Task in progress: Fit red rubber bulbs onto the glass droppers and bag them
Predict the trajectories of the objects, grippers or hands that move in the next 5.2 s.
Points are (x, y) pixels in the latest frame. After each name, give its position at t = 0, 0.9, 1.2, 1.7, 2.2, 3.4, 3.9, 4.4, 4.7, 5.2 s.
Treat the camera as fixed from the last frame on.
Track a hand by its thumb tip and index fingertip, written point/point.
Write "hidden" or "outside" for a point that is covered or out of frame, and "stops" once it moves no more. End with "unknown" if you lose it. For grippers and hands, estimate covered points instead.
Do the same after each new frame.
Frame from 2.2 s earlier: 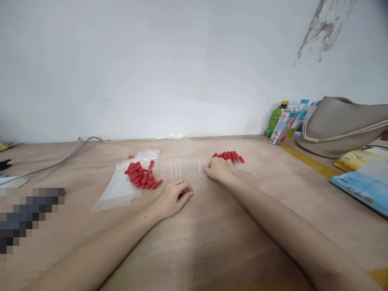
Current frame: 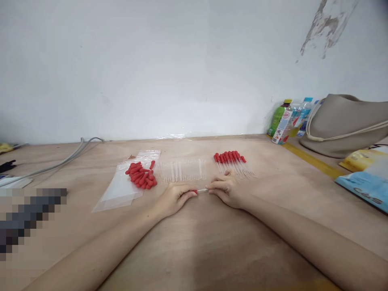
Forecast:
red rubber bulb: (193, 192) (190, 192) (191, 192) (196, 190) (214, 154) (208, 159) stops
clear glass dropper tube: (204, 190) (204, 191) (203, 192) (208, 193) hidden hidden hidden (214, 168) stops
clear glass dropper tube: hidden hidden hidden hidden hidden (202, 170) (204, 166) (215, 170) (215, 172) (213, 175)
left hand: (196, 192)/(201, 194) (196, 194)/(197, 195) (196, 195)/(198, 195) (196, 195)/(198, 188) (195, 194)/(197, 194) (192, 188)/(193, 186) (156, 170)/(156, 172) (150, 174)/(154, 173) (159, 175)/(168, 166) (193, 189)/(195, 190)
right hand: (211, 190)/(207, 191) (207, 190)/(211, 197) (204, 189)/(207, 200) (211, 192)/(218, 201) (218, 160)/(221, 167) (204, 166)/(208, 169) (206, 164)/(209, 167) (219, 175)/(218, 171) (220, 175)/(217, 176) (218, 179)/(213, 177)

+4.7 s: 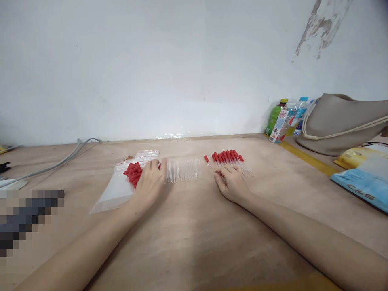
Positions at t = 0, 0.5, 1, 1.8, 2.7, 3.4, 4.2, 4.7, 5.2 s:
red rubber bulb: hidden (189, 188) (189, 183) (190, 191) (191, 191) (215, 156) (215, 155) hidden hidden
clear glass dropper tube: (213, 171) (211, 174) (204, 184) (203, 189) (203, 191) (220, 165) hidden hidden hidden
left hand: (157, 175)/(166, 166) (191, 189)/(194, 189) (192, 186)/(192, 183) (197, 194)/(197, 193) (192, 193)/(194, 186) (191, 193)/(198, 191) (191, 193)/(197, 191) (158, 170)/(156, 169) (153, 174)/(146, 175)
right hand: (218, 175)/(216, 175) (216, 178)/(211, 176) (208, 188)/(203, 184) (208, 191)/(205, 192) (207, 192)/(204, 197) (222, 159)/(225, 163) (209, 161)/(212, 166) (210, 161)/(214, 165) (202, 167)/(204, 169)

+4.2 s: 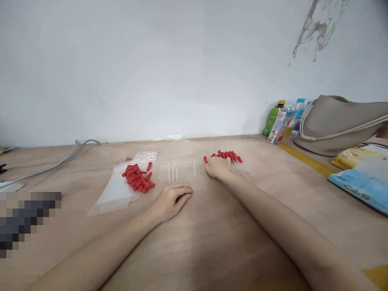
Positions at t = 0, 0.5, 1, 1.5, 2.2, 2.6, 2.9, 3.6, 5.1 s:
red rubber bulb: hidden hidden hidden hidden (191, 188) (193, 193) (192, 196) (192, 199) hidden
clear glass dropper tube: hidden hidden (198, 170) (205, 166) (205, 189) (205, 193) (204, 195) (204, 197) hidden
left hand: (190, 194)/(196, 193) (157, 171)/(154, 170) (151, 175)/(145, 176) (151, 173)/(151, 172) (194, 191)/(197, 189) (196, 196)/(199, 198) (197, 198)/(199, 201) (197, 201)/(200, 201) (191, 195)/(192, 196)
right hand: (208, 162)/(211, 167) (209, 162)/(213, 166) (201, 169)/(203, 170) (207, 172)/(209, 173) (212, 192)/(207, 190) (211, 195)/(205, 194) (211, 195)/(206, 195) (206, 197)/(207, 205) (208, 169)/(208, 169)

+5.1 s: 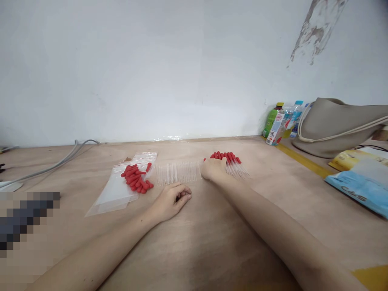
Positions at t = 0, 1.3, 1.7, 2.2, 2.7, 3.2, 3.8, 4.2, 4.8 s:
red rubber bulb: (149, 167) hidden (183, 182) (186, 188) (185, 189) (186, 197) (186, 199) (189, 189) (210, 158)
clear glass dropper tube: hidden (209, 175) (207, 177) (200, 186) (197, 190) (199, 195) (198, 197) (201, 193) hidden
left hand: (190, 195)/(191, 197) (159, 162)/(162, 160) (184, 184)/(180, 182) (190, 193)/(183, 193) (189, 191)/(191, 192) (192, 199)/(194, 201) (193, 200)/(195, 202) (187, 196)/(188, 185) (187, 197)/(189, 198)
right hand: (207, 170)/(207, 170) (215, 178)/(212, 178) (213, 180)/(210, 180) (206, 189)/(203, 188) (205, 194)/(202, 196) (205, 194)/(202, 196) (200, 197)/(206, 205) (205, 192)/(209, 199) (207, 160)/(214, 167)

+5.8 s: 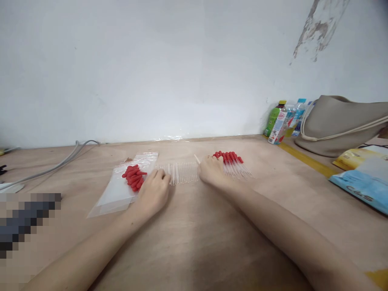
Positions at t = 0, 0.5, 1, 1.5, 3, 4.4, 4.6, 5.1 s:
red rubber bulb: hidden hidden (189, 184) (189, 187) (189, 194) hidden hidden hidden
clear glass dropper tube: (198, 161) (210, 174) (208, 178) (201, 186) (198, 194) hidden hidden hidden
red rubber bulb: hidden hidden (154, 182) (154, 182) (154, 182) (154, 182) (160, 183) (175, 185)
left hand: (165, 185)/(169, 186) (149, 185)/(154, 188) (185, 189)/(189, 189) (191, 190)/(191, 185) (192, 196)/(196, 195) (185, 191)/(188, 192) (162, 180)/(165, 182) (153, 184)/(157, 187)
right hand: (202, 166)/(204, 166) (216, 179)/(213, 177) (216, 182)/(214, 182) (207, 190)/(207, 190) (200, 194)/(201, 202) (197, 169)/(200, 169) stops

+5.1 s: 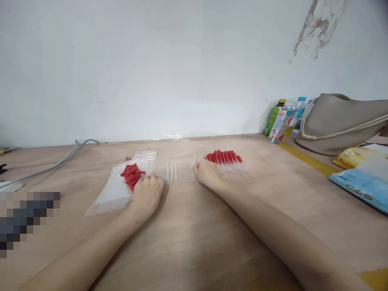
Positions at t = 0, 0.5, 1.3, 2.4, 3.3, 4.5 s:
red rubber bulb: (173, 184) (188, 187) (189, 186) (190, 198) (207, 155) hidden
clear glass dropper tube: (197, 166) (213, 172) (203, 188) (203, 196) hidden hidden
left hand: (151, 183)/(155, 186) (180, 193)/(189, 189) (192, 189)/(194, 189) (195, 200)/(198, 199) (188, 193)/(189, 193) (151, 176)/(145, 179)
right hand: (197, 165)/(199, 169) (217, 181)/(212, 174) (210, 191)/(208, 192) (206, 195)/(210, 202) (210, 163)/(210, 162) (200, 167)/(203, 166)

